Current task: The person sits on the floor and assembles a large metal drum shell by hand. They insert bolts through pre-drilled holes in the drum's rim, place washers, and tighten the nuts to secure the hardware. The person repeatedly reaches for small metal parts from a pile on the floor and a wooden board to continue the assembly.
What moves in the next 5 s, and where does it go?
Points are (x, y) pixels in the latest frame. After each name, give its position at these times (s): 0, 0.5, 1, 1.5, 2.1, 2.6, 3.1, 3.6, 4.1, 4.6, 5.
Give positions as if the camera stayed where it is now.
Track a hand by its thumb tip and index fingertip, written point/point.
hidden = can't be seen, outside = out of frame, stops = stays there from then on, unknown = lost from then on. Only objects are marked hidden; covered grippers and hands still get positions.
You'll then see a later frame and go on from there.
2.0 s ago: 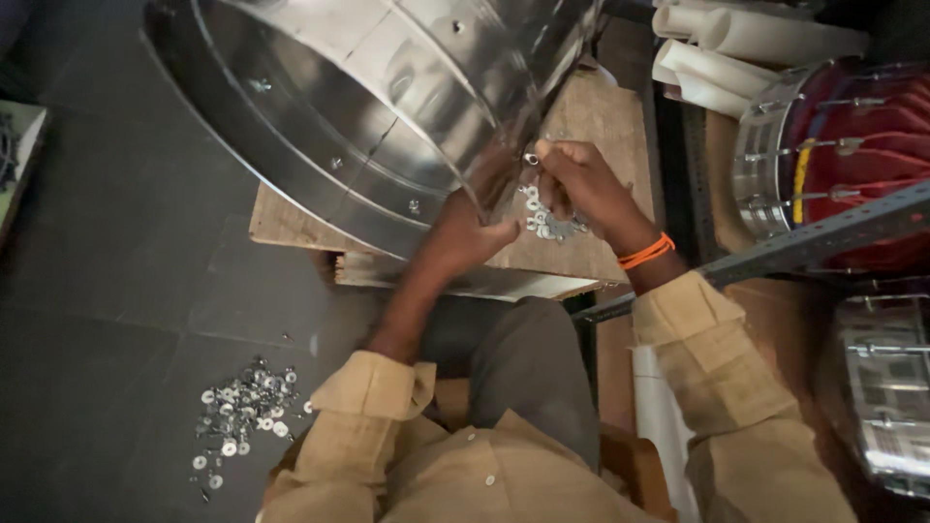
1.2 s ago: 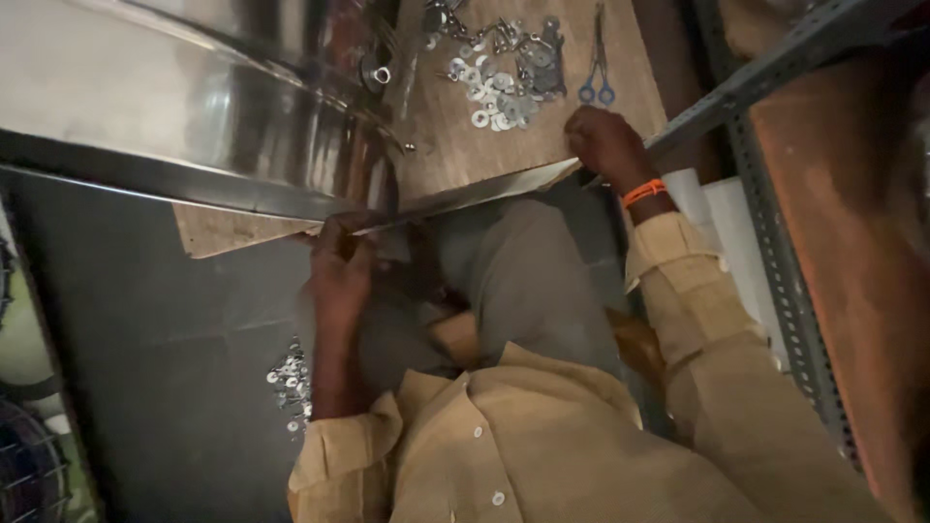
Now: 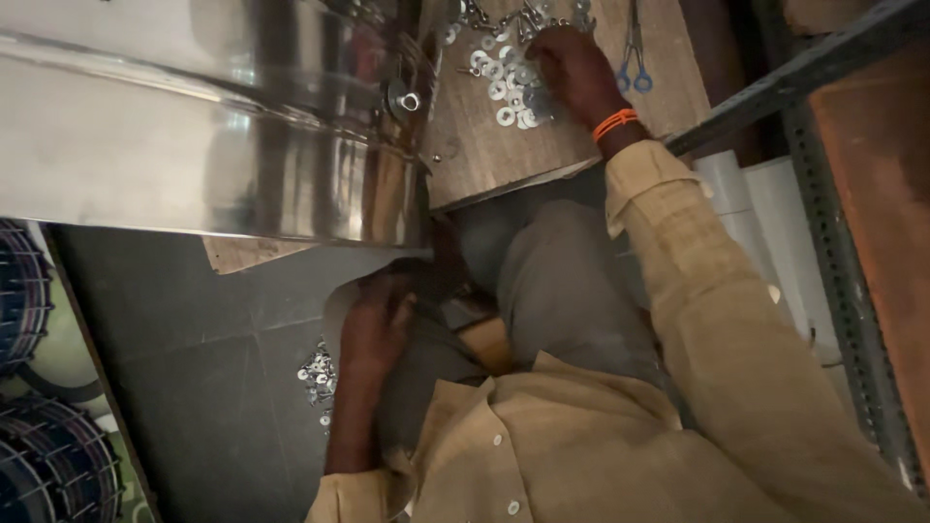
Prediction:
steel eye bolt: hidden hidden hidden (459, 285) (446, 291) (444, 287) (441, 289) (520, 306) (523, 300) (530, 300) (543, 283)
flat steel washer: hidden hidden hidden (430, 288) (436, 289) (439, 289) (447, 287) (525, 303) (527, 295) (535, 297) (543, 282)
left hand: (411, 299)/(404, 281) (419, 300)/(416, 282) (449, 308)/(452, 300) (419, 290)/(422, 284) (425, 289)/(428, 284) (430, 294)/(429, 285) (447, 299)/(436, 282) (481, 233)/(481, 224) (521, 101)/(520, 88) (520, 81)/(516, 73) (513, 214)/(517, 208)
right hand: (540, 54)/(537, 57) (533, 67)/(536, 71) (467, 302)/(465, 297) (460, 295)/(456, 281) (452, 298)/(455, 285) (453, 291)/(447, 281) (456, 288)/(450, 278) (541, 302)/(530, 293) (547, 293)/(531, 286) (553, 295)/(540, 288) (554, 281)/(547, 277)

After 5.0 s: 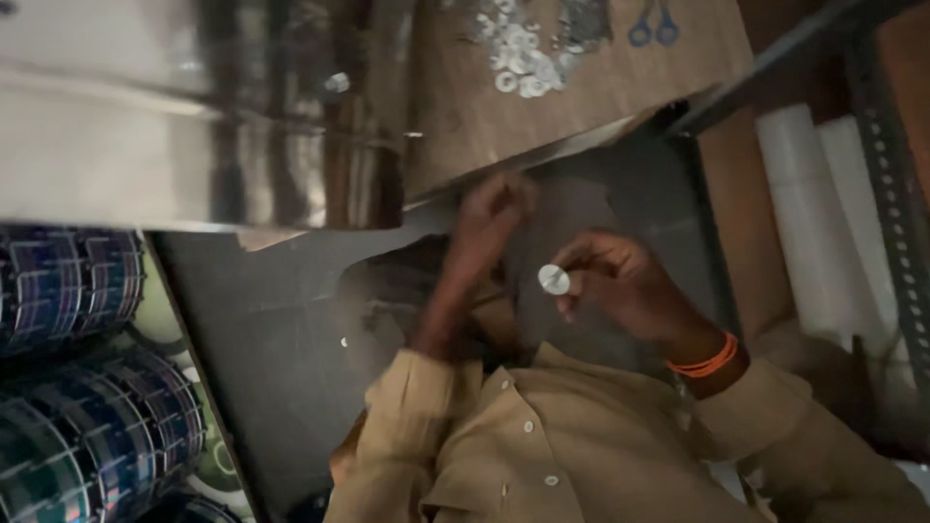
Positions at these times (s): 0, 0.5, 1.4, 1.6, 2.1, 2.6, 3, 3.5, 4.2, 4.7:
large shiny steel drum shell: (203, 116) (177, 84) (175, 45) (159, 62) (196, 93) (194, 89) (200, 90) (208, 69) (237, 28) (247, 50)
steel eye bolt: (554, 280) (516, 271) (457, 183) (501, 145) (454, 128) (404, 133) (391, 141) (386, 140) (388, 156) (383, 169)
flat steel washer: (554, 279) (516, 271) (457, 183) (501, 145) (469, 130) (409, 131) (382, 141) (379, 140) (381, 157) (377, 170)
left hand: (526, 203)/(531, 196) outside/(92, 187) (296, 116)/(239, 77) (335, 150)/(335, 137) (379, 201)/(360, 181) (352, 265)/(335, 227) (356, 245)/(347, 222) (353, 228)/(366, 221) (385, 149)/(372, 127) (391, 145)/(384, 118)
right hand: (566, 279)/(558, 274) (526, 275)/(513, 262) (465, 187)/(456, 177) (513, 153)/(507, 143) (476, 136)/(476, 118) (425, 139)/(423, 122) (404, 151)/(398, 128) (400, 149)/(399, 129) (397, 158)/(400, 141) (396, 171)/(392, 157)

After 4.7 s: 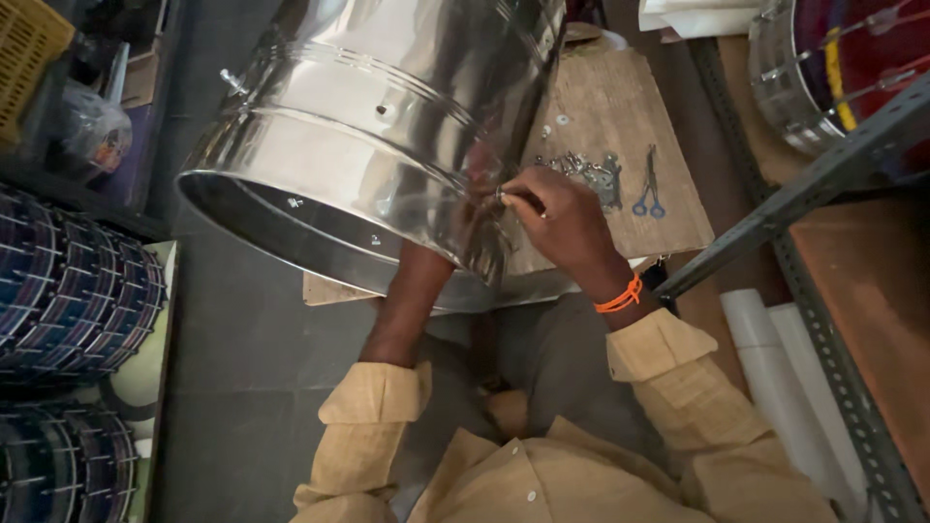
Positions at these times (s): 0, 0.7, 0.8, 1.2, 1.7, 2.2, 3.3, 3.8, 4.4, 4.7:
left hand: (486, 205)/(485, 189) (490, 212)/(488, 191) (494, 217)/(495, 189) (486, 210)/(483, 166) (488, 219)/(489, 180) (482, 213)/(480, 169) (480, 210)/(478, 178) (478, 203)/(477, 171) (476, 200)/(481, 178) (485, 204)/(479, 162)

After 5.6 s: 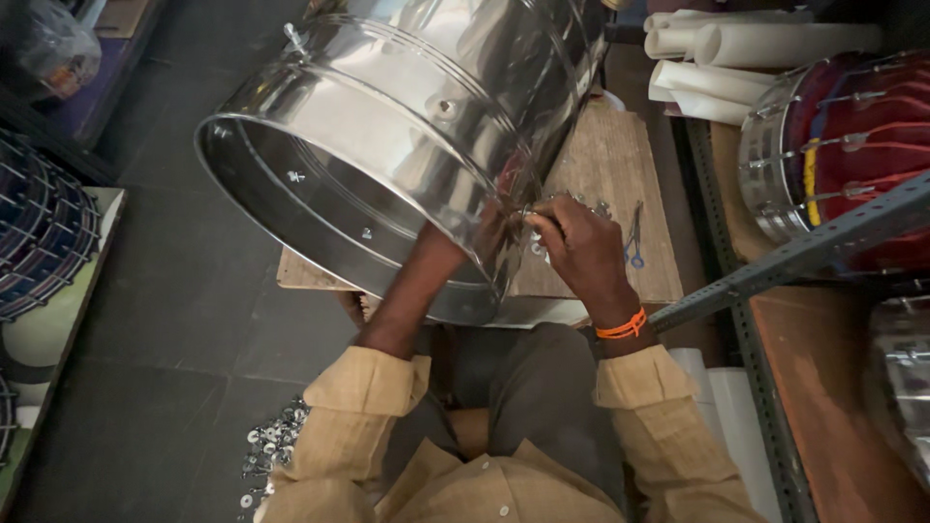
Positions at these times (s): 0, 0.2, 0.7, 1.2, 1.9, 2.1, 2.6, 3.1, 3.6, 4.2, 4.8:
large shiny steel drum shell: (404, 142) (404, 142) (405, 140) (399, 156) (402, 153) (400, 157) (401, 157) (403, 155) (395, 164) (392, 159) (403, 136)
left hand: (505, 212)/(510, 167) (503, 223)/(510, 180) (519, 209)/(524, 199) (509, 213)/(510, 211) (508, 240)/(519, 202) (510, 233)/(520, 197) (505, 228)/(516, 198) (506, 244)/(506, 200) (506, 233)/(512, 199) (386, 183)/(421, 187) (450, 137)/(431, 139)
right hand: (530, 217)/(541, 213) (532, 215)/(542, 214) (536, 212)/(544, 229) (541, 205)/(543, 234) (549, 223)/(544, 203) (541, 224)/(543, 206) (539, 203)/(541, 229) (546, 219)/(541, 199) (532, 215)/(550, 212) (569, 245)/(563, 234) (486, 303)/(533, 261)

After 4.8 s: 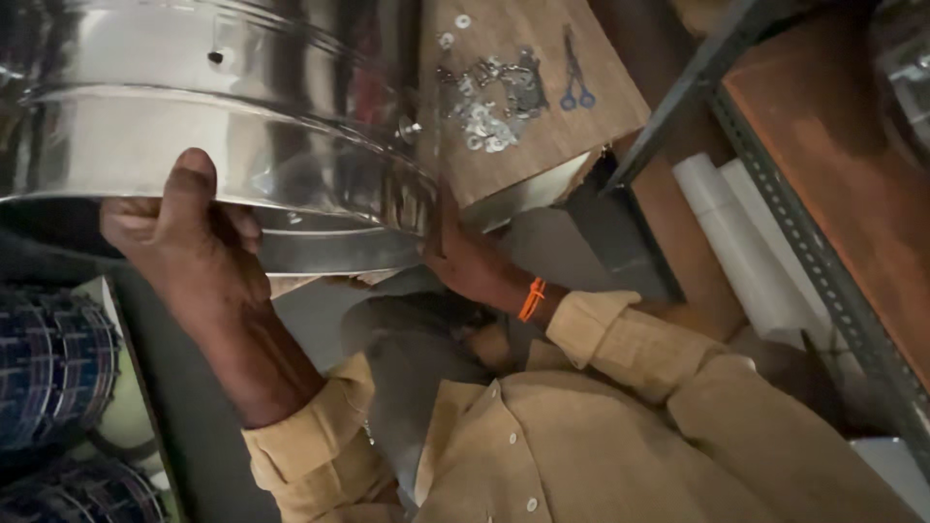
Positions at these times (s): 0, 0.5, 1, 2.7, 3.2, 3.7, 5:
large shiny steel drum shell: (218, 131) (207, 128) (207, 133) (244, 177) stops
left hand: (195, 151)/(180, 167) (379, 195)/(378, 219) (384, 206)/(382, 222) (471, 334)/(473, 316) (478, 337)/(475, 319) stops
right hand: (423, 252)/(445, 180) (391, 263)/(393, 284) (401, 271)/(408, 253) unknown

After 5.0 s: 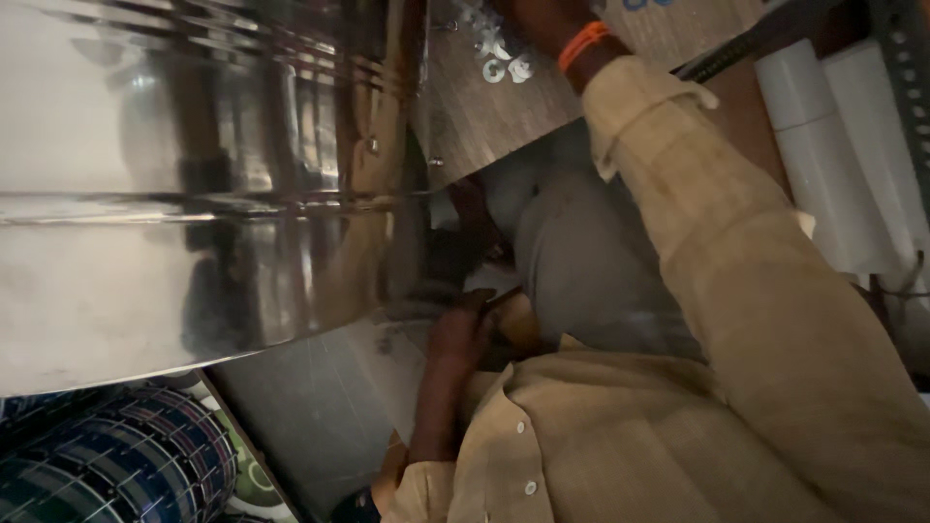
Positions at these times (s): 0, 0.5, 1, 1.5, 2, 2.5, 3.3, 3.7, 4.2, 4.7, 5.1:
steel eye bolt: hidden hidden hidden hidden (449, 267) (426, 287) (440, 285) (437, 297) (437, 299) (429, 290) (432, 291)
flat steel washer: hidden hidden hidden hidden (458, 281) (447, 303) (413, 304) (424, 301) (430, 303) (432, 291) (438, 286)
left hand: (495, 313)/(490, 292) (496, 319)/(497, 293) (476, 297)/(487, 283) (423, 271)/(472, 276) (424, 294)/(431, 286) (450, 317)/(437, 301) (406, 303)/(410, 304) (416, 302)/(420, 300) (415, 301)/(424, 298) (427, 302)/(423, 289) (427, 305)/(427, 291)

